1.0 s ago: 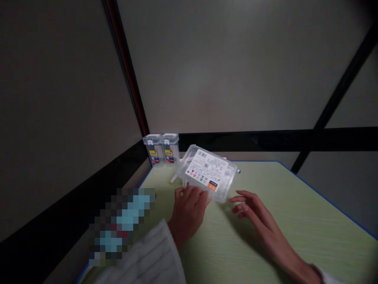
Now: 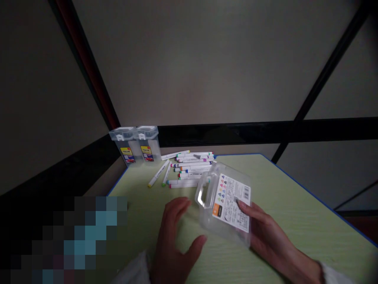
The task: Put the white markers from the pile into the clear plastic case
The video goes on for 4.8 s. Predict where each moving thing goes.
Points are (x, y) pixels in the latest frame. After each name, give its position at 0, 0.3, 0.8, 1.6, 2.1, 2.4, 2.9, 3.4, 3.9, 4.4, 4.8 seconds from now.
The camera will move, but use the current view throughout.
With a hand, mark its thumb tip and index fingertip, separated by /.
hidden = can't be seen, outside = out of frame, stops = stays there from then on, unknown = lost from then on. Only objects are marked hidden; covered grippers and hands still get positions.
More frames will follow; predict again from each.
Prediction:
clear plastic marker case: (227, 203) (225, 207) (215, 233) (219, 251) (220, 258) (215, 250) (220, 227) (213, 230) (212, 230) (216, 231) (209, 219)
left hand: (196, 230)/(186, 203) (206, 228)/(197, 208) (189, 208)/(192, 211) (183, 217)/(188, 224) (178, 213)/(180, 218) (174, 206)/(184, 211) (207, 234)/(204, 222) (205, 236)/(199, 217) (204, 234)/(199, 218) (207, 238)/(200, 222) (200, 229)/(192, 213)
right hand: (237, 203)/(225, 194) (233, 213)/(224, 201) (233, 209)/(227, 194) (225, 221)/(220, 210) (226, 226)/(219, 213) (225, 221)/(221, 208) (231, 201)/(230, 201) (232, 199)/(224, 204) (233, 200)/(230, 213) (235, 200)/(235, 214) (236, 199)/(223, 201)

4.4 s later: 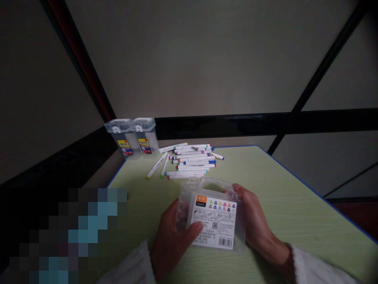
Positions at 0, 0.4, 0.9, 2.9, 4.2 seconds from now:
clear plastic marker case: (212, 217) (206, 206) (201, 196) (201, 197) (192, 202)
left hand: (203, 223)/(198, 209) (197, 215)/(190, 201) (187, 208)/(189, 194) unknown
right hand: (230, 189)/(230, 201) (232, 187)/(220, 189) (224, 190)/(211, 189) (228, 205)/(232, 188) (224, 202)/(220, 183)

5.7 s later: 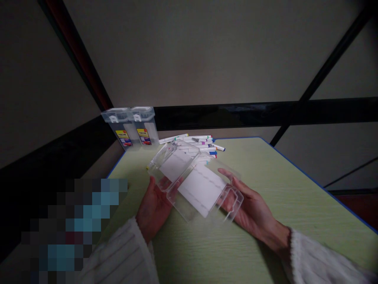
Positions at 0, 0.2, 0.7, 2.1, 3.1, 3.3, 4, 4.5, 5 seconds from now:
clear plastic marker case: (191, 181) (191, 179) (204, 181) (208, 193) stops
left hand: (157, 176)/(170, 169) (155, 174)/(173, 169) (150, 169)/(178, 168) (175, 185)/(170, 171) (192, 210)/(193, 187) (192, 209)/(193, 188) (185, 199)/(191, 188) (168, 173)/(167, 169) (168, 169)/(167, 165)
right hand: (231, 177)/(221, 171) (232, 171)/(225, 170) (238, 167)/(234, 165) (236, 174)/(231, 168) (220, 194)/(217, 173) (220, 194)/(217, 174) (220, 194)/(217, 176) stops

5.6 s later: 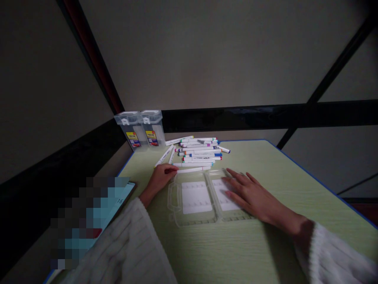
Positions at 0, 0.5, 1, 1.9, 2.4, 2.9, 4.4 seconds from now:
clear plastic marker case: (213, 196) (213, 196) (213, 196) (220, 194) stops
white marker with pink end: (193, 170) (194, 171) (190, 168) (193, 166) (209, 177) (213, 179) (214, 180)
left hand: (176, 172)/(179, 170) (176, 175)/(179, 173) (175, 170)/(175, 170) (176, 170)/(173, 173) (185, 178)/(182, 179) (190, 182)/(191, 180) (191, 182)/(194, 182)
right hand: (227, 194)/(223, 180) (228, 194)/(223, 181) (228, 194)/(223, 182) (232, 191)/(222, 182) (231, 181)/(225, 174) (232, 180)/(231, 181) (232, 179)/(234, 186)

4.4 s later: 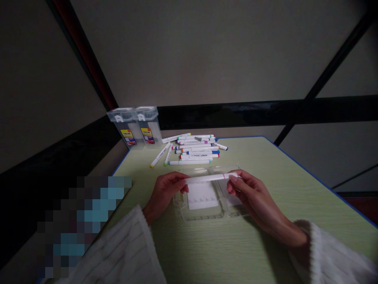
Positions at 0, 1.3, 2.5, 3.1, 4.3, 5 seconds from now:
white marker with pink end: (211, 177) (224, 187) (202, 197) (201, 196) stops
left hand: (187, 181)/(190, 181) (216, 223)/(206, 210) (195, 184)/(188, 176) (191, 181)/(182, 168) (185, 175)/(179, 169) (183, 177)/(183, 168)
right hand: (229, 177)/(231, 184) (217, 202)/(209, 208) (213, 213)/(208, 218) (210, 217)/(205, 215) (210, 217)/(203, 200) (209, 223)/(197, 204)

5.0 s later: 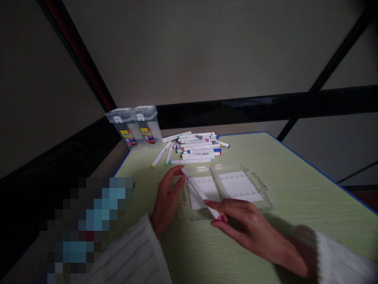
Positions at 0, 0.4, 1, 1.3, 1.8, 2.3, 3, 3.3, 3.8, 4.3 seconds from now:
left hand: (184, 177)/(184, 168) (185, 177)/(187, 172) (186, 178)/(188, 175) (185, 179)/(187, 174) (189, 179)/(184, 170) (189, 178)/(180, 171) stops
right hand: (213, 224)/(200, 204) (213, 225)/(200, 211) (216, 223)/(204, 214) (217, 220)/(206, 214) (217, 224)/(207, 222) (217, 227)/(204, 221) (215, 229)/(204, 221) (215, 230)/(204, 220) (218, 232)/(204, 218) (217, 235)/(205, 219)

